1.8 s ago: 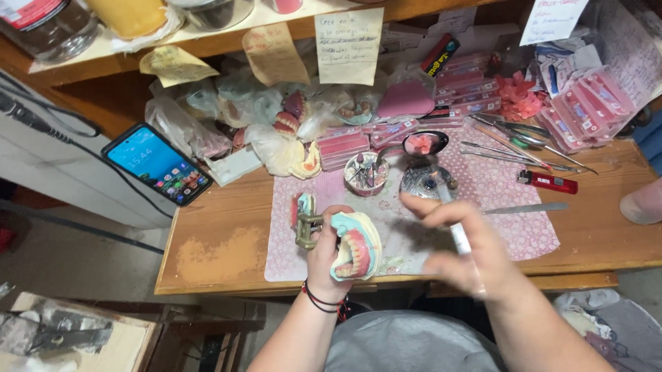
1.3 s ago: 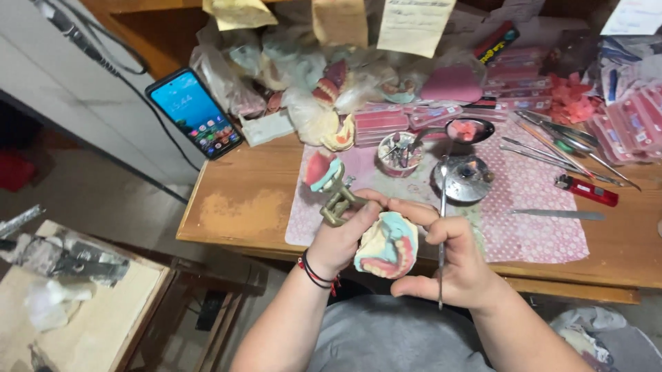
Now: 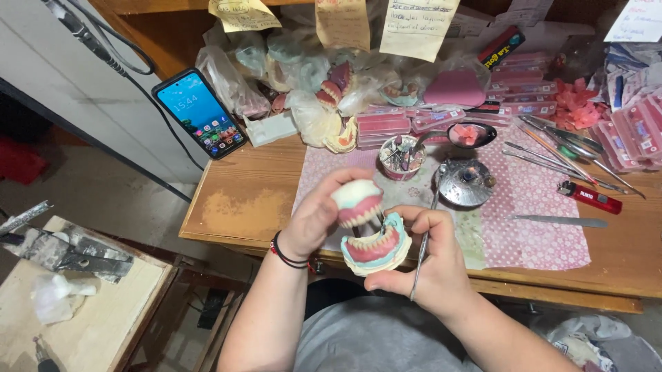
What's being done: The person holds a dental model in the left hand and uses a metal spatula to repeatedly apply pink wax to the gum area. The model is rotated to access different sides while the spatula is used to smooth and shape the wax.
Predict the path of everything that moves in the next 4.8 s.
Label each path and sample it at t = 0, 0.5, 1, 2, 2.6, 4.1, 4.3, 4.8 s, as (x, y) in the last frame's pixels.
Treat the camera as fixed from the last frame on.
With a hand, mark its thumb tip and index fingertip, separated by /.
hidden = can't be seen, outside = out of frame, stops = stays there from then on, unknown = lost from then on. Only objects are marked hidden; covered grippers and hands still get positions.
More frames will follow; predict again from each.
dental model with pink wax dentures on an articulator: (371, 231) (376, 236) (382, 230) (376, 228) (389, 216) (416, 213) stops
double-ended metal wax spatula: (426, 234) (431, 236) (437, 233) (478, 233) (528, 190) (570, 148) (573, 151) (562, 175)
left hand: (331, 203)/(370, 175) (346, 222)/(384, 192) (385, 289)/(379, 184) (398, 265)/(354, 187) (408, 255)/(370, 175) (430, 250)/(405, 172) stops
right hand: (371, 283)/(417, 234) (376, 283)/(423, 234) (376, 279)/(429, 232) (431, 245)/(452, 200) (521, 182)/(515, 179) (559, 136)/(551, 142) (564, 138)/(555, 144) (548, 162)/(534, 167)

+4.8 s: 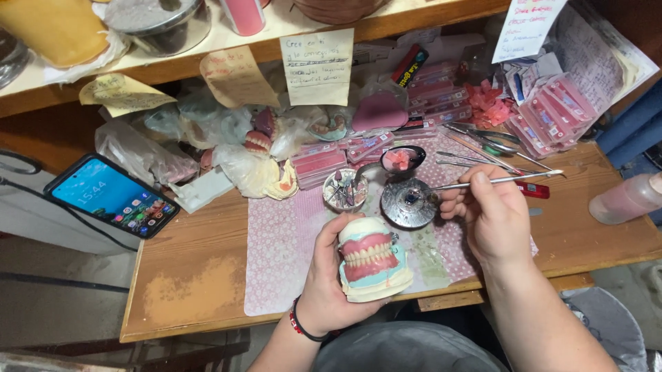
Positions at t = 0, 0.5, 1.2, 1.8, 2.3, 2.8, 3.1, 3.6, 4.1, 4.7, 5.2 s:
double-ended metal wax spatula: (490, 182) (463, 220) (465, 224) (465, 223) (495, 155) (479, 153) (477, 156) (487, 155) (487, 175) (471, 214) (462, 223)
left hand: (395, 295)/(351, 216) (390, 306)/(352, 223) (387, 309)/(351, 224) (385, 309)/(348, 224) (384, 304)/(345, 218) (386, 305)/(348, 220) stops
right hand: (476, 172)/(466, 178) (447, 219)/(434, 222) (452, 221)/(438, 222) (453, 219)/(439, 224) (485, 145)/(479, 147) (468, 145)/(464, 149) (466, 148)/(463, 152) (473, 144)/(468, 149) (474, 166)/(466, 174) (456, 213)/(443, 215) (447, 221)/(434, 224)

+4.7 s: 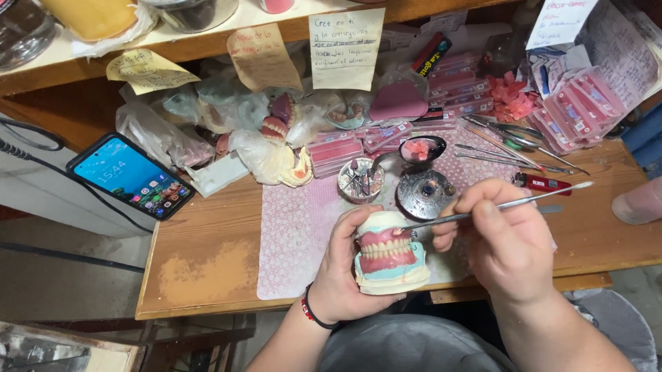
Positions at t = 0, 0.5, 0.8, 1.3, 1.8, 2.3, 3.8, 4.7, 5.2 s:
dental model with pink wax dentures on an articulator: (389, 252) (389, 254) (388, 254) (388, 254) (388, 254) (388, 253) (385, 254) (385, 264) (385, 265)
double-ended metal wax spatula: (493, 208) (483, 217) (484, 217) (484, 216) (481, 220) (481, 212) (505, 183) (463, 210) (459, 211)
left hand: (407, 294)/(368, 212) (404, 296)/(369, 212) (403, 298)/(366, 213) (404, 299)/(366, 214) (402, 299)/(366, 214) (399, 299)/(367, 214) (405, 295)/(364, 212) (393, 312)/(366, 217) (387, 315)/(366, 216)
right hand: (478, 206)/(464, 208) (468, 214)/(454, 217) (465, 213)/(454, 217) (471, 213)/(457, 216) (470, 216)/(454, 218) (473, 209)/(457, 212) (489, 173)/(485, 177) (456, 209)/(443, 213) (453, 210)/(439, 213)

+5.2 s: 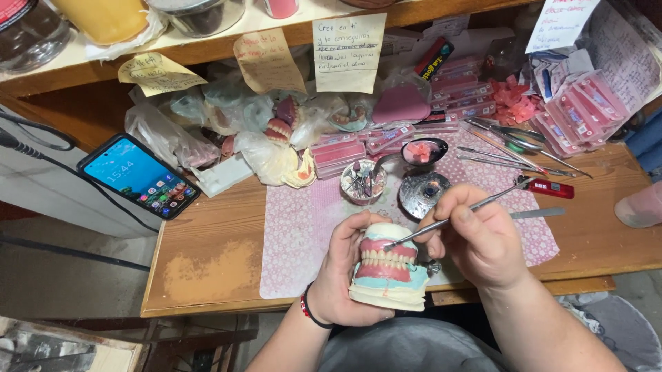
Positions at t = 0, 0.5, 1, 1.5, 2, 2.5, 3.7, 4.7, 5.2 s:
double-ended metal wax spatula: (461, 213) (463, 211) (473, 211) (457, 208) (476, 215) (486, 222) (508, 180) (478, 223) (482, 220)
left hand: (389, 316)/(369, 217) (386, 317)/(368, 214) (385, 317)/(367, 215) (389, 322)/(372, 219) (392, 322)/(374, 219) (393, 321)/(375, 219) (409, 288)/(358, 219) (389, 316)/(357, 214) (386, 318)/(357, 215)
right hand: (456, 212)/(442, 214) (458, 205)/(446, 212) (466, 209)/(453, 216) (447, 208)/(434, 214) (470, 213)/(457, 219) (472, 223)/(459, 227) (495, 168)/(484, 176) (474, 221)/(459, 224) (478, 217)/(462, 223)

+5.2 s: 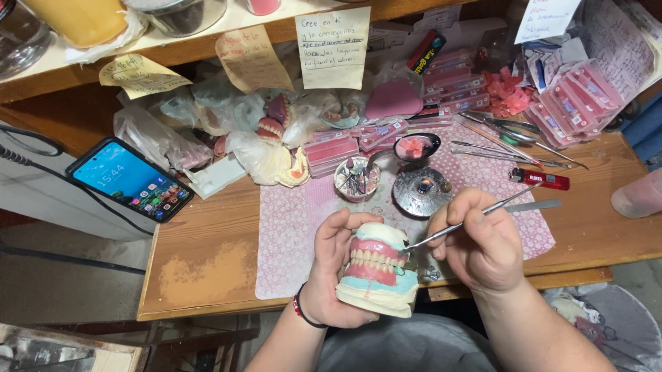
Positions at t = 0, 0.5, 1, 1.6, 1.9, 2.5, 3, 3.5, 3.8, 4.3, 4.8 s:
dental model with pink wax dentures on an articulator: (378, 268) (375, 267) (374, 265) (372, 257) (377, 261) (375, 239) (377, 227) (376, 228) (377, 229) (378, 230) (383, 235)
double-ended metal wax spatula: (473, 216) (471, 220) (469, 221) (499, 177) (497, 180) (512, 143) (505, 140) (503, 139) (503, 139) (498, 164) (485, 192)
left hand: (378, 318)/(347, 215) (377, 319)/(345, 213) (375, 319)/(343, 212) (380, 306)/(335, 215) (395, 296)/(346, 231) (397, 274)/(348, 213) (401, 256)/(355, 204) (400, 255)/(354, 206) (400, 254)/(355, 207) (398, 260)/(361, 210) (404, 269)/(357, 210)
right hand: (469, 213)/(453, 220) (470, 215)/(456, 222) (471, 215)/(455, 222) (481, 166)/(469, 172) (482, 168)/(470, 173) (494, 134)/(485, 138) (481, 133)/(473, 138) (486, 131)/(477, 138) (489, 131)/(480, 137) (488, 157)/(479, 164) (469, 190)/(454, 194)

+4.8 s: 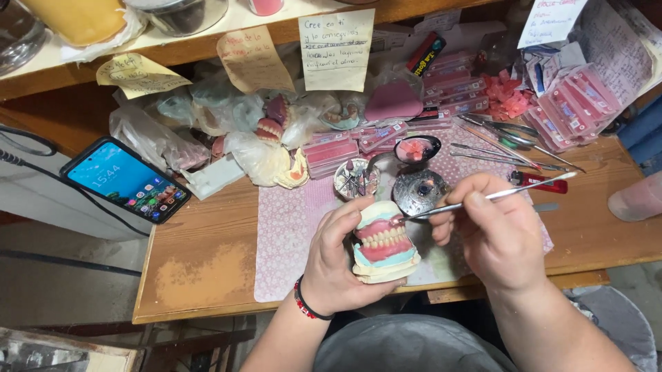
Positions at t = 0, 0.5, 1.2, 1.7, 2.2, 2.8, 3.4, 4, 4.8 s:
double-ended metal wax spatula: (486, 197) (485, 202) (472, 207) (472, 210) (482, 218) (479, 206) (475, 206) (510, 148) (499, 148)
left hand: (404, 274)/(358, 215) (403, 288)/(354, 213) (400, 289)/(352, 214) (400, 289)/(354, 212) (401, 287)/(352, 214) (399, 289)/(349, 216) (397, 294)/(350, 221) (395, 289)/(349, 217) (403, 284)/(357, 218)
right hand: (470, 196)/(455, 199) (470, 199)/(455, 203) (457, 207)/(443, 207) (448, 210)/(436, 211) (450, 220)/(438, 220) (467, 204)/(451, 208) (469, 203)/(452, 206) (491, 139)/(482, 142) (482, 142)/(476, 144)

